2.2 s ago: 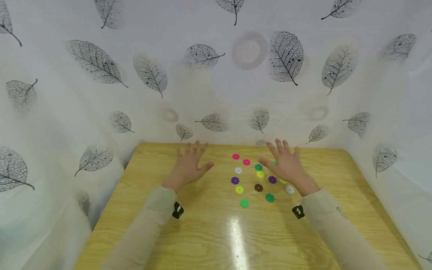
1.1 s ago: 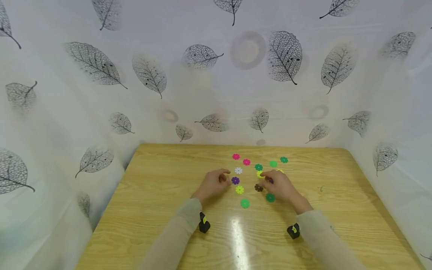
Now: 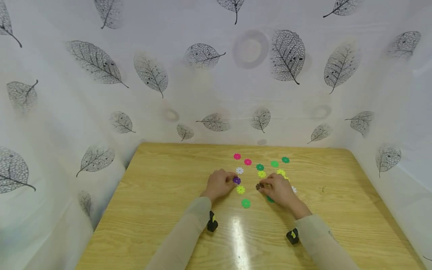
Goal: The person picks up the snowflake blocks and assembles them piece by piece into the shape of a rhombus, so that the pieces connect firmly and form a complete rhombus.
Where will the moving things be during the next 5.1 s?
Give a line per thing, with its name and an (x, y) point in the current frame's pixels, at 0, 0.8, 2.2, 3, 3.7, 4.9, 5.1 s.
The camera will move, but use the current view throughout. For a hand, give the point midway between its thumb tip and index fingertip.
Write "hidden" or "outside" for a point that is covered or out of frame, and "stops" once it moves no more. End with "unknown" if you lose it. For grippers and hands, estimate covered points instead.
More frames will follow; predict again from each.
purple snowflake block: (237, 181) (234, 179) (237, 171) (237, 168) stops
brown snowflake block: (260, 187) (260, 186) (247, 171) (243, 169) stops
left hand: (237, 181) (232, 179) (235, 168) (236, 166) (237, 166) (239, 167) (239, 168)
right hand: (259, 188) (260, 187) (249, 174) (245, 171) stops

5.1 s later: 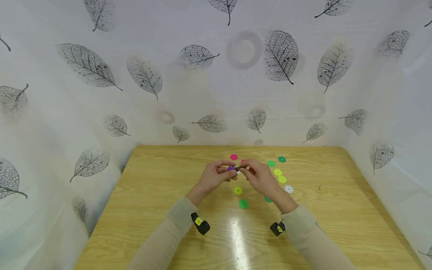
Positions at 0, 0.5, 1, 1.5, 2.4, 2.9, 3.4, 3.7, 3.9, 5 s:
yellow snowflake block: hidden hidden (259, 174) (259, 174) (259, 174) (259, 175) (260, 174) (259, 175) (259, 175) (251, 167)
right hand: (239, 170) (245, 168) (260, 169) (260, 173) (259, 175) (259, 176) (260, 175) (260, 176) (260, 176) (252, 166)

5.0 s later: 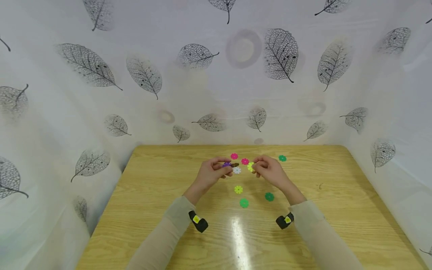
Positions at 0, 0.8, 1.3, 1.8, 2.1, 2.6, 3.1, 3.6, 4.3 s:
yellow snowflake block: (251, 167) (246, 166) (244, 165) (242, 164) (242, 165) (241, 165) (238, 167) (236, 166) (236, 164)
right hand: (253, 165) (247, 163) (245, 162) (244, 162) (244, 163) (242, 162) (239, 164) (254, 169) (269, 182)

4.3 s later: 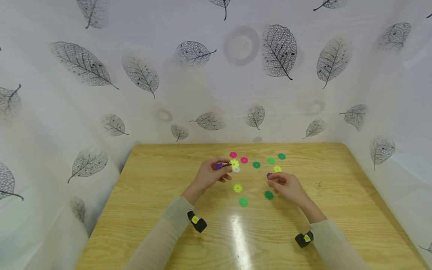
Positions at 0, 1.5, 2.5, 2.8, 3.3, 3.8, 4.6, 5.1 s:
dark green snowflake block: (269, 195) (269, 194) (267, 185) (260, 177) (250, 169) (247, 166) (245, 165) (243, 165)
right hand: (268, 181) (269, 195) (268, 186) (261, 179) (251, 171) (248, 168) (245, 167) (243, 165)

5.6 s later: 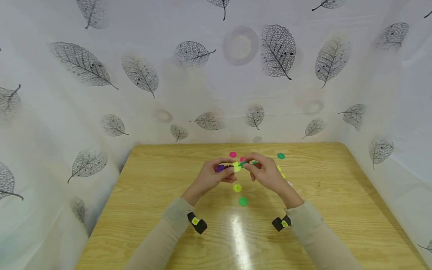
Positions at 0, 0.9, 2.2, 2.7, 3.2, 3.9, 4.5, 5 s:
yellow snowflake block: (237, 167) (235, 164) (236, 168) (231, 166) stops
dark green snowflake block: (242, 164) (240, 163) (240, 165) (236, 163) stops
right hand: (242, 165) (243, 164) (242, 166) (243, 167) (241, 184) (238, 190) (238, 189) (242, 185)

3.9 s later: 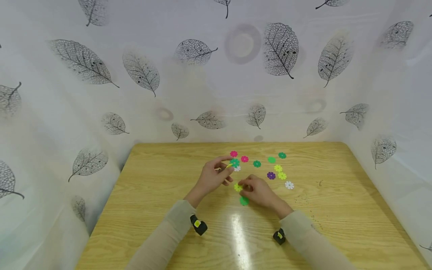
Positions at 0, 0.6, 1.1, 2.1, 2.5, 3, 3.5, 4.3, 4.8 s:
yellow snowflake block: (238, 187) (239, 187) (242, 184) (245, 165) (243, 164) (242, 164) (241, 163) (238, 165) (238, 166)
right hand: (239, 189) (239, 188) (243, 185) (247, 166) (246, 166) (243, 166) (242, 165) (240, 168) (246, 166)

